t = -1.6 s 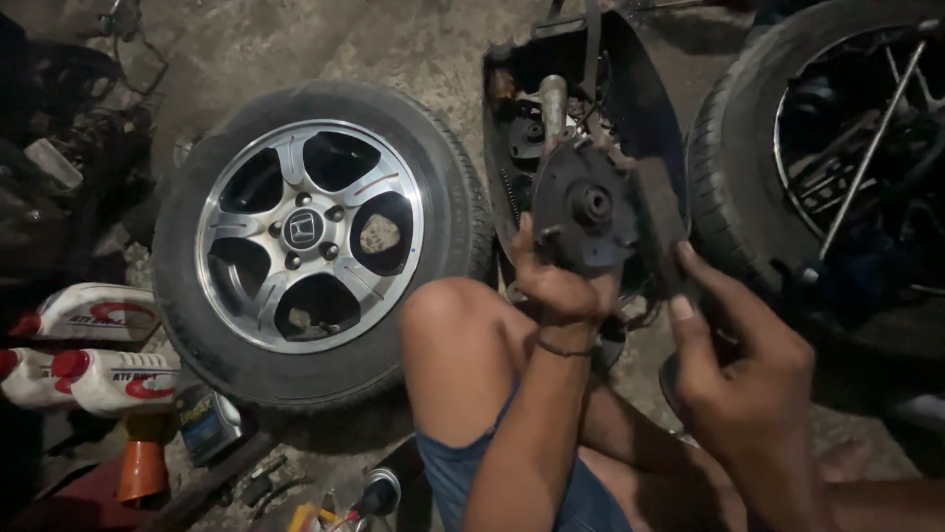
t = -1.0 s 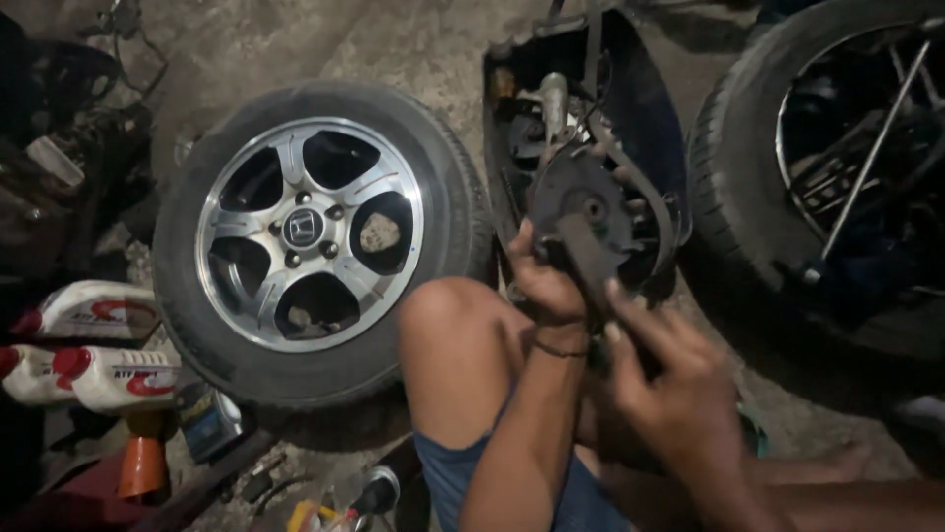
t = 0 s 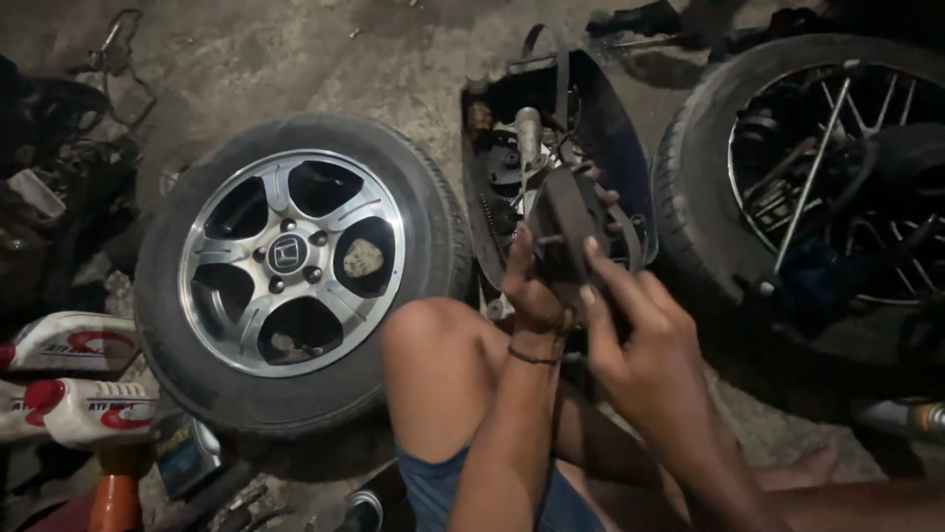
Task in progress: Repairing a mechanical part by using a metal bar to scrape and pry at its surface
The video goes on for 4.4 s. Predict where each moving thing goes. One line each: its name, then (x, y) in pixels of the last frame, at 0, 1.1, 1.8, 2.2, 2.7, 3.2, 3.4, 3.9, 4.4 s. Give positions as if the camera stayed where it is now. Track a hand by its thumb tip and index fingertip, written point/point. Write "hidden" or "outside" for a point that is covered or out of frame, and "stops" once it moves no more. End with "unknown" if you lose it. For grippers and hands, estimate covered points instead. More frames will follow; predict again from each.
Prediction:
round black strut mount: (565, 232) (573, 239) (572, 231) (562, 227) (573, 232) (546, 219) (530, 234) (545, 235) (551, 234)
flat metal bar: (579, 236) (594, 253) (588, 237) (567, 245) (584, 246) (559, 214) (552, 260) (566, 259) (580, 253)
left hand: (525, 228)/(578, 171) (534, 222)/(579, 178) (541, 216)/(577, 174) (514, 218)/(564, 187) (527, 217)/(570, 184) (536, 221)/(540, 186) (494, 217)/(535, 193) (522, 240)/(542, 186) (525, 238)/(555, 200)
right hand: (592, 306)/(588, 254) (612, 328)/(608, 264) (601, 304)/(602, 239) (583, 311)/(581, 257) (598, 315)/(600, 259) (573, 271)/(565, 220) (574, 325)/(571, 276) (584, 333)/(582, 283) (592, 325)/(597, 277)

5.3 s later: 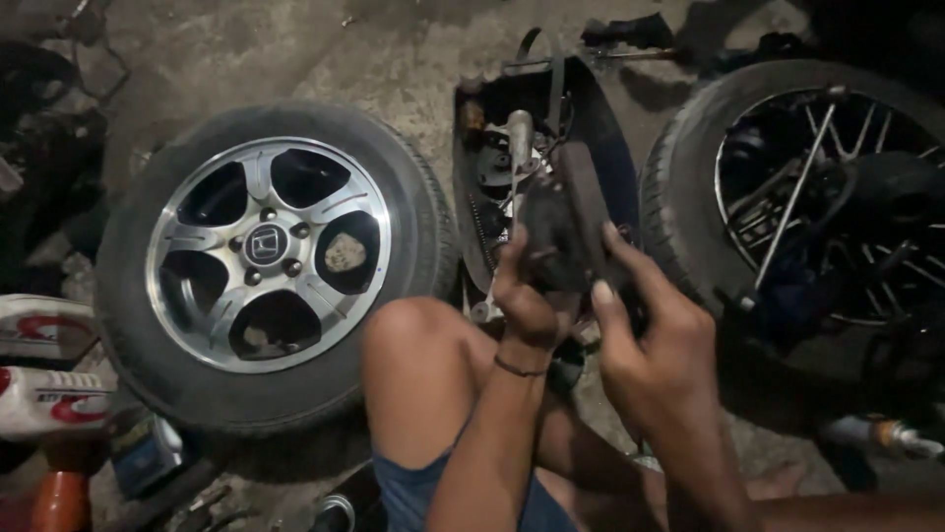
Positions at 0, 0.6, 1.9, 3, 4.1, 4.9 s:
round black strut mount: (552, 233) (556, 236) (558, 254) (557, 282) (589, 272) (554, 241)
flat metal bar: (594, 219) (560, 277) (588, 262) (592, 296) (619, 269) (585, 262)
left hand: (520, 238)/(544, 197) (512, 240)/(559, 179) (487, 226)/(551, 219) (511, 229)/(585, 216) (544, 217)/(605, 203) (524, 221)/(563, 209)
right hand: (604, 301)/(611, 235) (577, 355)/(574, 297) (623, 337)/(609, 276) (641, 369)/(624, 311) (635, 347)/(644, 281) (606, 347)/(606, 283)

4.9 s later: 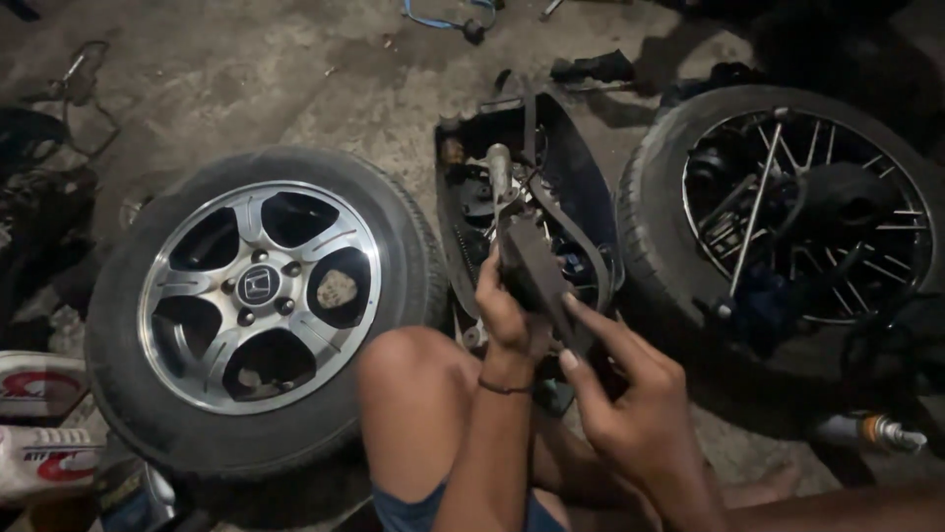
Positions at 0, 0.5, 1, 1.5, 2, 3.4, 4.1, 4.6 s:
round black strut mount: (524, 269) (538, 264) (556, 256) (551, 250) (556, 227) (529, 224) (545, 225) (543, 227)
flat metal bar: (551, 287) (573, 257) (542, 249) (551, 236) (556, 235) (553, 276) (556, 246) (525, 255)
left hand: (495, 252)/(531, 238) (507, 249)/(542, 231) (498, 236)/(530, 231) (522, 233)/(547, 208) (483, 224)/(544, 207) (475, 239)/(534, 216) (492, 236)/(541, 208) (492, 252)/(520, 217)
right hand: (576, 366)/(572, 305) (583, 337)/(592, 284) (545, 310)/(548, 269) (563, 295)/(562, 249) (571, 291)/(566, 239) (572, 354)/(569, 283) (565, 319)/(569, 254) (549, 326)/(545, 267)

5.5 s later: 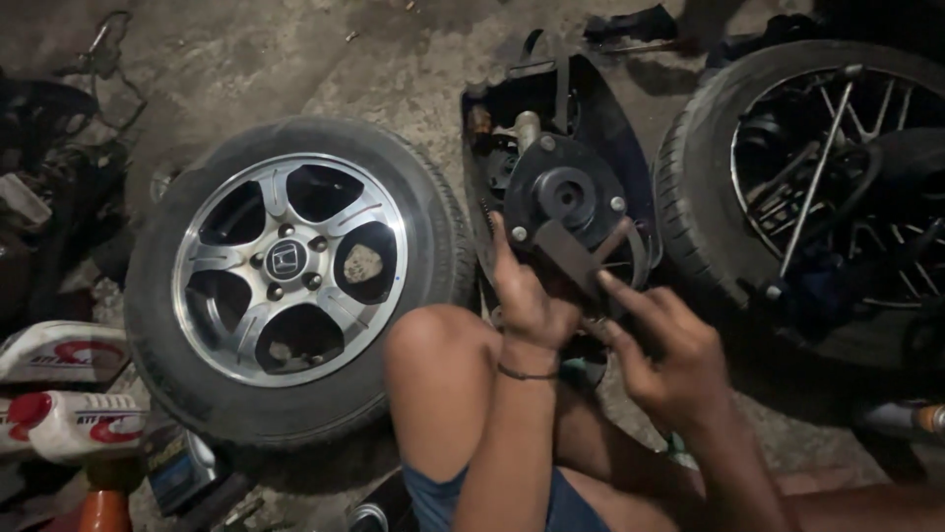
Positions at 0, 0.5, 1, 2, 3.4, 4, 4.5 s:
round black strut mount: (564, 198) (550, 192) (561, 205) (592, 230) (551, 228) (543, 226) (522, 216)
flat metal bar: (585, 269) (620, 247) (631, 225) (674, 186) (628, 266) (613, 232) (624, 260)
left hand: (489, 195)/(561, 173) (492, 213)/(537, 174) (498, 214)/(546, 168) (513, 210)/(584, 193) (485, 221)/(538, 189) (475, 223)/(527, 188) (460, 223)/(503, 183)
right hand: (611, 326)/(602, 285) (615, 320)/(633, 255) (628, 294)/(643, 239) (677, 247)/(693, 195) (642, 327)/(644, 279) (616, 298)/(629, 255) (630, 325)/(642, 271)

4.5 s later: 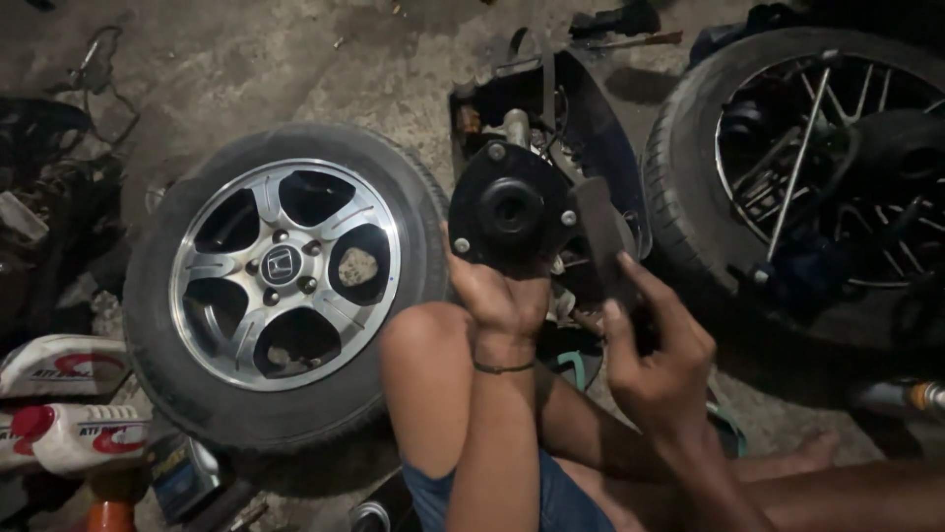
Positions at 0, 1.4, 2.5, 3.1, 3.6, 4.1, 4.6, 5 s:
round black strut mount: (509, 210) (573, 255) (538, 246) (562, 244) (554, 240) (543, 241) (546, 251) (542, 253)
flat metal bar: (608, 248) (620, 209) (556, 270) (554, 251) (545, 257) (552, 282) (557, 286) (551, 294)
left hand: (450, 220)/(489, 179) (498, 226)/(547, 245) (488, 239)/(533, 191) (517, 240)/(557, 215) (501, 208)/(549, 203) (486, 216)/(529, 211) (496, 218)/(544, 212) (479, 246)/(532, 218)
right hand: (616, 311)/(626, 258) (613, 271)/(643, 211) (567, 324)/(569, 279) (570, 301)/(562, 255) (563, 310)/(552, 272) (569, 327)/(558, 290) (579, 327)/(565, 291) (573, 337)/(558, 303)

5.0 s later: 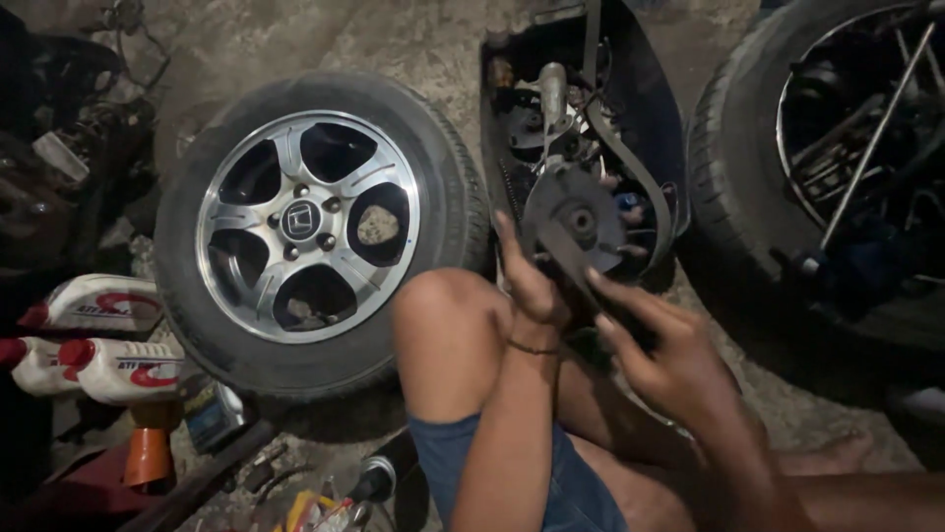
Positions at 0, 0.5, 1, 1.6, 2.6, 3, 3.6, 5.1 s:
round black strut mount: (573, 225) (592, 226) (568, 224) (567, 222) (561, 219) (558, 217) (576, 203) (610, 186)
flat metal bar: (579, 272) (574, 238) (596, 228) (639, 243) (613, 251) (610, 255) (625, 197) (688, 187)
left hand: (504, 214)/(565, 185) (516, 223)/(569, 215) (509, 224)/(558, 187) (499, 223)/(549, 173) (515, 222)/(566, 168) (511, 221)/(553, 163) (527, 221)/(562, 179) (534, 191)/(598, 135)
right hand: (600, 321)/(587, 283) (586, 295)/(589, 245) (598, 286)/(609, 235) (652, 304)/(657, 245) (612, 309)/(622, 259) (607, 312)/(618, 261) (620, 257)/(638, 202) (718, 273)/(712, 202)

